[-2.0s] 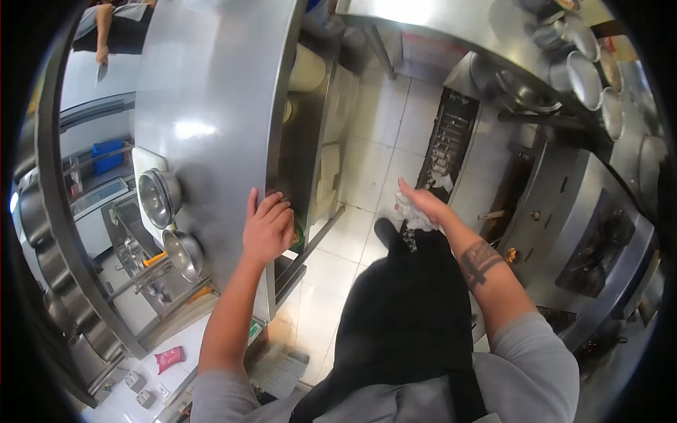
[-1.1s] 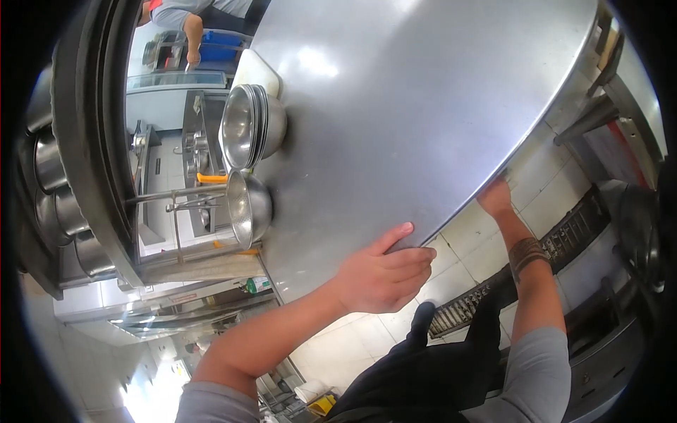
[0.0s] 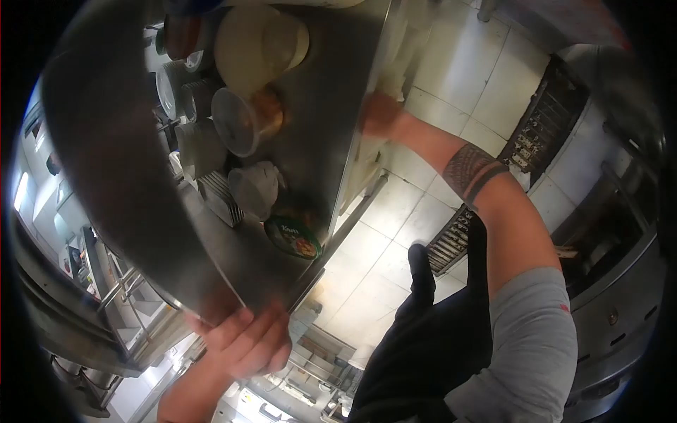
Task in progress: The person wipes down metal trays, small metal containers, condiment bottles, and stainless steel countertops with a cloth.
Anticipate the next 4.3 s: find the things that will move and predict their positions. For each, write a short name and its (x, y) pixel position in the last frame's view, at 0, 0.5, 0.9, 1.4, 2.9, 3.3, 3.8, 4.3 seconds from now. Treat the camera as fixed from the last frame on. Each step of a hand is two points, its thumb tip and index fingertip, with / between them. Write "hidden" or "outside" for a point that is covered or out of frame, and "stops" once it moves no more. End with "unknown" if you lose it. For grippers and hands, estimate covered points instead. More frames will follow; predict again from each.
white cleaning cloth: hidden hidden (436, 181) (482, 227) hidden hidden hidden hidden
large rectangular metal tray: hidden hidden (392, 115) (451, 140) hidden hidden hidden hidden
left hand: (278, 338)/(279, 325) (266, 333)/(280, 324) stops
right hand: (361, 122)/(360, 118) (353, 118)/(344, 113) (439, 165)/(444, 141) (493, 198)/(490, 190) unknown

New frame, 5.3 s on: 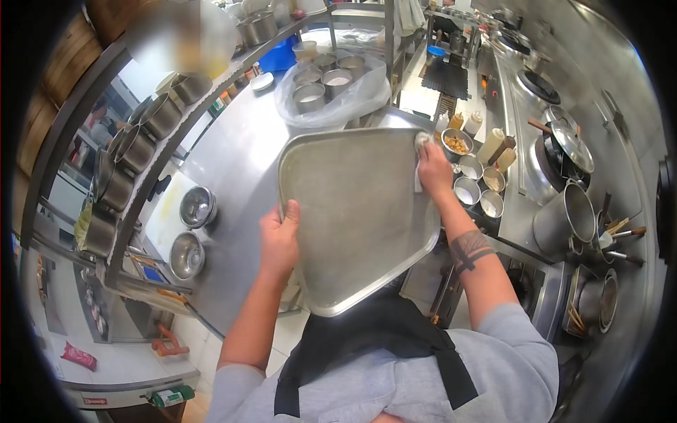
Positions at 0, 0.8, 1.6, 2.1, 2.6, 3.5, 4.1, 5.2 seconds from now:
white cleaning cloth: (421, 153) (400, 159) (403, 138) (470, 201) (488, 257) (342, 171) (295, 155) hidden
large rectangular metal tray: (358, 215) (327, 82) stops
small metal container of white powder: (467, 191) (467, 191) (467, 191) (467, 191) (462, 181) (286, 161) stops
left hand: (293, 199)/(305, 208) (282, 92)/(290, 92) (284, 83)/(285, 97) (431, 165)/(429, 167) (450, 177)/(446, 178) (250, 162)/(242, 151) (290, 166)/(281, 140) (290, 167)/(286, 136)
right hand: (422, 151)/(424, 145) (408, 147)/(409, 152) (411, 137)/(411, 142) (484, 201)/(477, 200) (488, 255)/(483, 262) (360, 170)/(351, 161) (280, 145)/(284, 145) (287, 150)/(294, 150)

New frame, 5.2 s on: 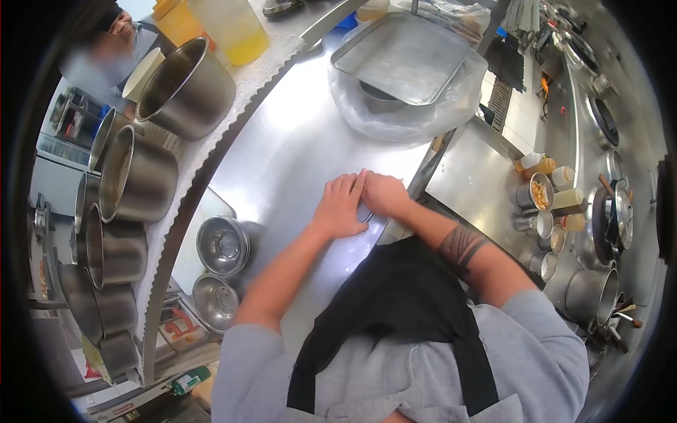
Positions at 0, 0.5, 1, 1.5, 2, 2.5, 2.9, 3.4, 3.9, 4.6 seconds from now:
white cleaning cloth: hidden (389, 198) (412, 188) (438, 177) (462, 139) (497, 200) (525, 254) (523, 271) (498, 270) (412, 208)
small metal container of white powder: (361, 206) (362, 197) (377, 200) (415, 164) (401, 87) (357, 56) (354, 58) stops
small metal container of off-white seasoning: (544, 265) (544, 265) (544, 265) (544, 265) (544, 265) (544, 265) (544, 265) (544, 266) (497, 236) (351, 213)
left hand: (366, 221)/(364, 172) (369, 210)/(359, 164) (378, 213)/(375, 165) (430, 176)/(412, 121) (420, 104)/(408, 48) (374, 51)/(353, 20) (378, 40)/(357, 17) (497, 176)/(507, 153) (491, 255)/(514, 217) (359, 236)/(347, 179)
right hand: (361, 188)/(368, 185) (372, 197)/(381, 200) (380, 187)/(387, 182) (439, 146)/(418, 151) (485, 122)/(463, 117) (522, 190)/(505, 181) (547, 252)/(534, 242) (538, 270)/(535, 266) (504, 250)/(498, 258) (407, 181)/(410, 191)

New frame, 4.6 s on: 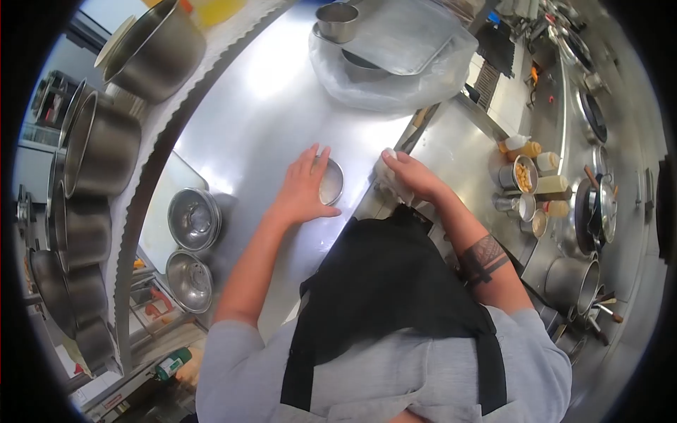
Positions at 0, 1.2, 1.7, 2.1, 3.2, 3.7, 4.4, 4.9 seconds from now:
white cleaning cloth: (391, 180) (356, 162) (386, 199) (416, 171) (457, 132) (490, 174) (511, 241) (510, 236)
small metal container of off-white seasoning: (326, 182) (340, 175) (368, 188) (390, 149) (464, 69) (373, 41) (368, 37) (368, 37)
small metal container of white powder: (523, 206) (523, 206) (523, 206) (523, 206) (523, 206) (523, 206) (523, 206) (528, 224)
left hand: (334, 208)/(322, 146) (345, 194)/(341, 146) (366, 207)/(378, 151) (402, 170)/(413, 104) (471, 91)/(485, 41) (391, 38)/(391, 11) (449, 102)/(454, 83) (491, 222)/(495, 206)
right hand: (386, 150)/(390, 162) (352, 170)/(361, 164) (372, 160)/(355, 167) (420, 146)/(399, 139) (455, 109)/(446, 101) (502, 163)/(494, 153) (525, 240)/(521, 229) (523, 232)/(515, 237)

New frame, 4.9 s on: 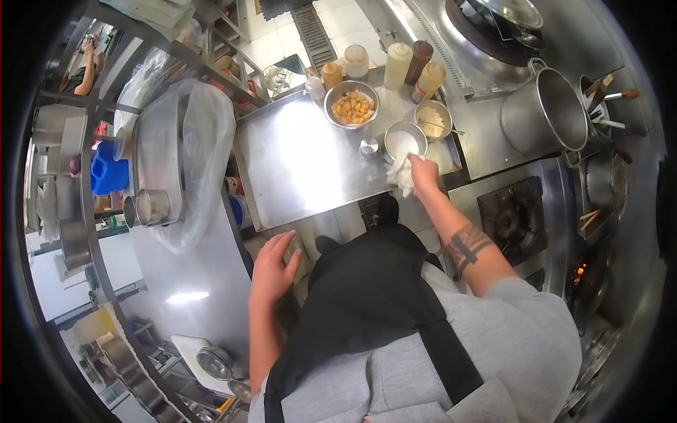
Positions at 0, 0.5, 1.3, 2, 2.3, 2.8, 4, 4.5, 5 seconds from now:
white cleaning cloth: (401, 173) (308, 260) (229, 287) (239, 286) (228, 287) (230, 245) (233, 227) (211, 218) (266, 179)
small metal container of white powder: (405, 143) (272, 273) (232, 305) (225, 297) (222, 296) (220, 277) (224, 252) (169, 201) (123, 167)
left hand: (299, 253)/(294, 233) (282, 303)/(251, 272) (239, 314)/(209, 298) (232, 305)/(203, 293) (232, 302)/(204, 288) (220, 300)/(184, 268) (229, 268)/(192, 240) (188, 213)/(144, 187) (134, 169)/(119, 153)
right hand: (410, 154)/(410, 165) (300, 259)/(307, 250) (231, 293)/(237, 282) (231, 287)/(241, 279) (227, 289)/(233, 279) (212, 250)/(204, 257) (212, 232)/(210, 229) (189, 193)/(180, 199) (264, 156)/(254, 159)

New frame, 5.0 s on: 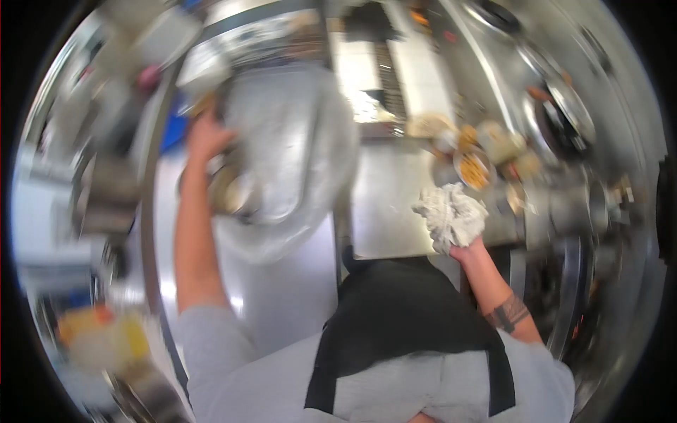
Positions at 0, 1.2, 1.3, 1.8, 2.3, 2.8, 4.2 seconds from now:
white cleaning cloth: (450, 216) (512, 231) (516, 231) (398, 299) (314, 306) (334, 320) (319, 306)
small metal container of white powder: (215, 122) (212, 145) stops
small metal container of tan seasoning with spoon: (515, 198) (523, 205) (519, 207) (373, 299) (311, 336) (311, 325) (317, 317)
left hand: (232, 132)/(214, 101) (369, 251)/(364, 209) (372, 264)/(364, 227) (371, 331)/(344, 299) (321, 344)/(292, 323) (322, 334)/(288, 311) (325, 326)/(296, 303)
right hand: (456, 195)/(442, 194) (523, 218)/(518, 216) (523, 223)/(518, 221) (393, 286)/(390, 290) (309, 317)/(307, 300) (323, 315)/(334, 307) (321, 306)/(328, 297)

